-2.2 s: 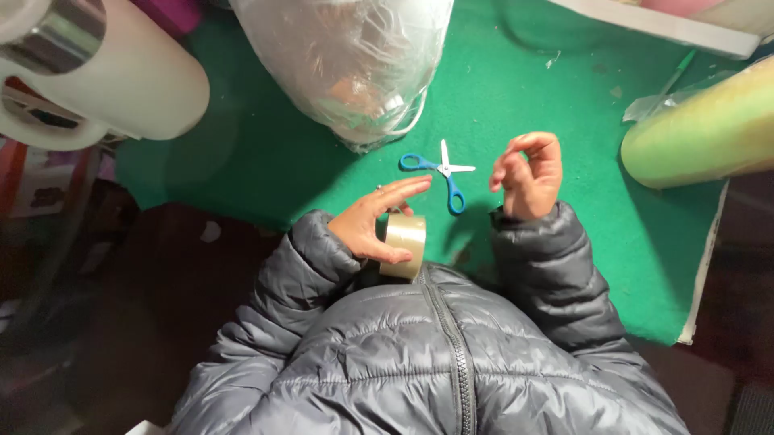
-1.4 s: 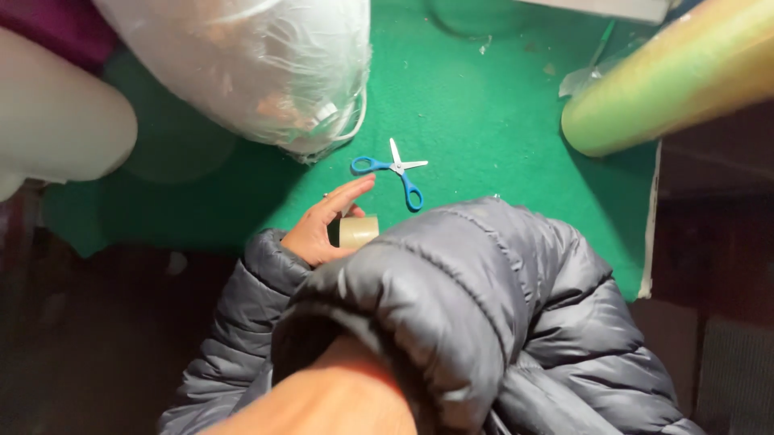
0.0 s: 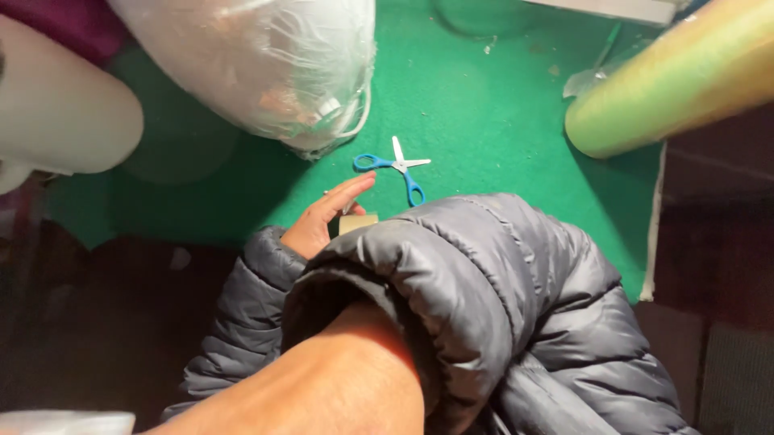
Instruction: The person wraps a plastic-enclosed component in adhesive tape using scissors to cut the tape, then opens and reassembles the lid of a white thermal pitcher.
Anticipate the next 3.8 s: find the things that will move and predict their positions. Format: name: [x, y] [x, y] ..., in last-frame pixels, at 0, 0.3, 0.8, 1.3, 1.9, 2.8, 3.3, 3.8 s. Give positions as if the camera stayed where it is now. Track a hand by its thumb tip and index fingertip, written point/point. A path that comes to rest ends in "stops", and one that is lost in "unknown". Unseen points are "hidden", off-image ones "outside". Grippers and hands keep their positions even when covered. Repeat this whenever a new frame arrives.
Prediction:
roll of clear packing tape: [357, 225] [365, 228] [362, 228] [359, 225] [355, 229] [353, 238] stops
small blue-handled scissors: [399, 166] [399, 166] [399, 166] [399, 166] [399, 166] [399, 166] [403, 179] [417, 174]
right hand: [504, 310]/[473, 254] [500, 308]/[471, 252] [494, 311]/[469, 257] [482, 308]/[461, 254] [379, 297]/[331, 166] [420, 197]/[425, 174] [428, 204]/[421, 172] [441, 176]/[441, 150]

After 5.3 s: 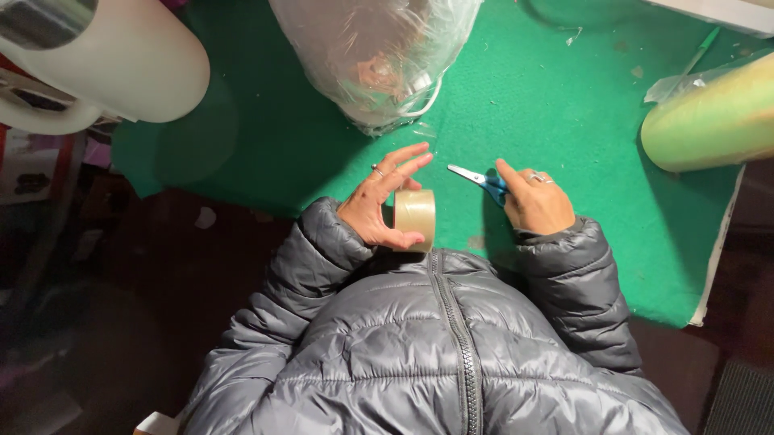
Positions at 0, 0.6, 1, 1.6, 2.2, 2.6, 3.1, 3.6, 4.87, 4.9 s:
small blue-handled scissors: [483, 181] [467, 202] [457, 200] [454, 197] [464, 201] [443, 198] [445, 196] [445, 195] [529, 146] [529, 146]
left hand: [420, 241]/[431, 160] [422, 247]/[436, 172] [422, 249]/[439, 174] [421, 249]/[439, 173] [418, 249]/[433, 171] [418, 251]/[433, 174] [417, 252]/[434, 173] [419, 253]/[423, 158] [421, 253]/[441, 183] [421, 252]/[441, 181]
right hand: [508, 194]/[498, 164] [477, 241]/[474, 193] [476, 238]/[465, 197] [473, 230]/[460, 193] [485, 240]/[471, 197] [463, 236]/[447, 193] [463, 223]/[450, 193] [460, 222]/[449, 188] [464, 157]/[453, 140] [461, 151]/[448, 136]

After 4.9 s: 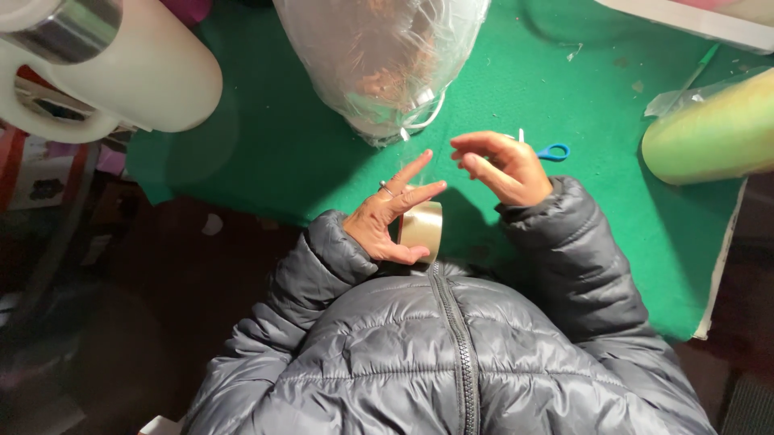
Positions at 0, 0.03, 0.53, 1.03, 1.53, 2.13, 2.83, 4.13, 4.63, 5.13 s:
roll of clear packing tape: [421, 232] [421, 232] [418, 234] [414, 232] [352, 184] [263, 141] stops
cut strip of clear tape: [409, 160] [409, 159] [409, 172] [430, 146] [493, 113] [465, 176] [438, 215] [412, 188] [392, 177] [381, 144]
left hand: [424, 257]/[444, 188] [424, 257]/[444, 187] [421, 256]/[442, 190] [420, 257]/[443, 219] [374, 214]/[350, 161] [380, 173]/[380, 161] [408, 199]/[406, 180] [392, 200]/[387, 191] [377, 182]/[371, 176] [363, 155]/[354, 143]
right hand: [467, 164]/[456, 147] [464, 158]/[451, 143] [423, 148]/[419, 147] [439, 148]/[434, 151] [503, 137]/[498, 136] [494, 158]/[489, 158] [472, 183]/[459, 184] [435, 183]/[439, 179] [414, 180]/[424, 165] [398, 157]/[397, 128]

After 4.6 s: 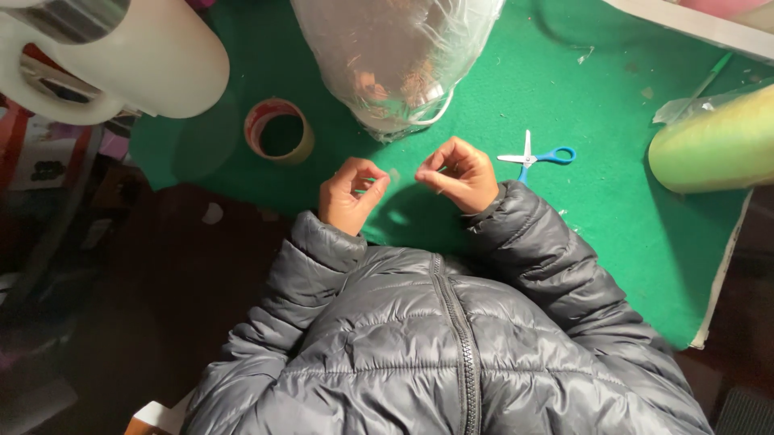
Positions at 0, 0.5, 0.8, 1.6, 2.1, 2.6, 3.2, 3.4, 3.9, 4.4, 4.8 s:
cut strip of clear tape: [402, 178] [392, 144] [390, 143] [400, 135] [401, 128] [409, 121] [411, 117] hidden hidden hidden hidden
left hand: [387, 182]/[380, 176] [373, 153]/[364, 141] [376, 150]/[365, 135] [380, 143]/[366, 140] [382, 138]/[371, 139] [385, 143]/[378, 145] [395, 150]/[392, 122] [393, 150]/[393, 124] [391, 151]/[397, 125] [391, 149]/[392, 127] [388, 149]/[389, 128]
right hand: [423, 181]/[434, 167] [408, 158]/[409, 128] [412, 153]/[408, 140] [419, 140]/[425, 135] [423, 125]/[427, 123] [428, 116]/[437, 116] [442, 101]/[453, 100] [470, 108]/[490, 104] [419, 141]/[421, 133] [422, 132]/[427, 134] [444, 115]/[446, 106]

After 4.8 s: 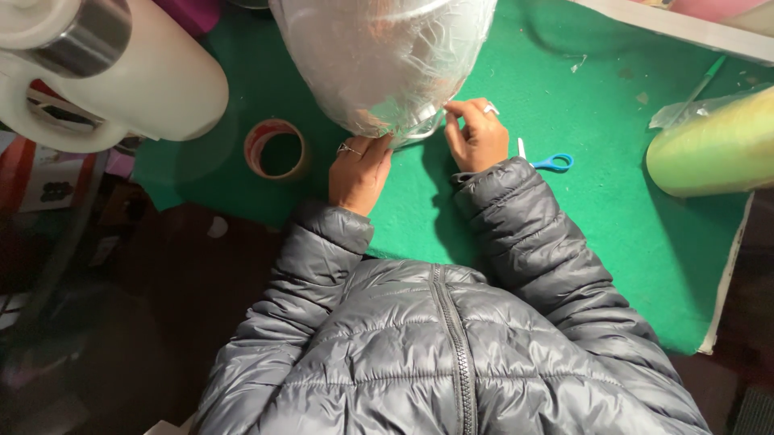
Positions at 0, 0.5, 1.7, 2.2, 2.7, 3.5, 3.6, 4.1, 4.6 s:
plastic-wrapped white appliance with dark dome: [382, 65] [382, 65] [382, 65] [396, 52] [401, 32] outside outside outside outside
left hand: [389, 154]/[390, 133] [389, 153]/[391, 133] [385, 150]/[382, 134] [369, 145]/[353, 132] [379, 145]/[361, 109] [460, 167]/[426, 117] [466, 169]/[435, 120] outside outside
right hand: [445, 118]/[447, 109] [442, 129]/[439, 118] [459, 124]/[460, 96] [450, 136]/[451, 122] [429, 146]/[431, 138] [513, 113]/[519, 113] [535, 104]/[539, 99] [575, 109]/[666, 43] [540, 90]/[683, 10]

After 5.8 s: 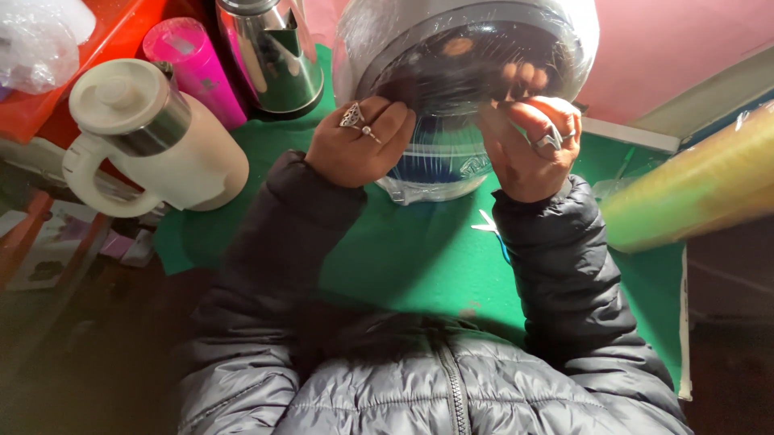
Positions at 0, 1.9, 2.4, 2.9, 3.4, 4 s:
plastic-wrapped white appliance with dark dome: [460, 79] [484, 117] [472, 120] [460, 119] [462, 114] [463, 95]
left hand: [396, 124]/[407, 113] [381, 89]/[379, 78] [354, 101]/[359, 94] unknown
right hand: [492, 109]/[485, 107] [401, 169]/[396, 151] [415, 196]/[391, 185] [487, 109]/[539, 46] [572, 47]/[558, 30] [617, 63]/[597, 27]

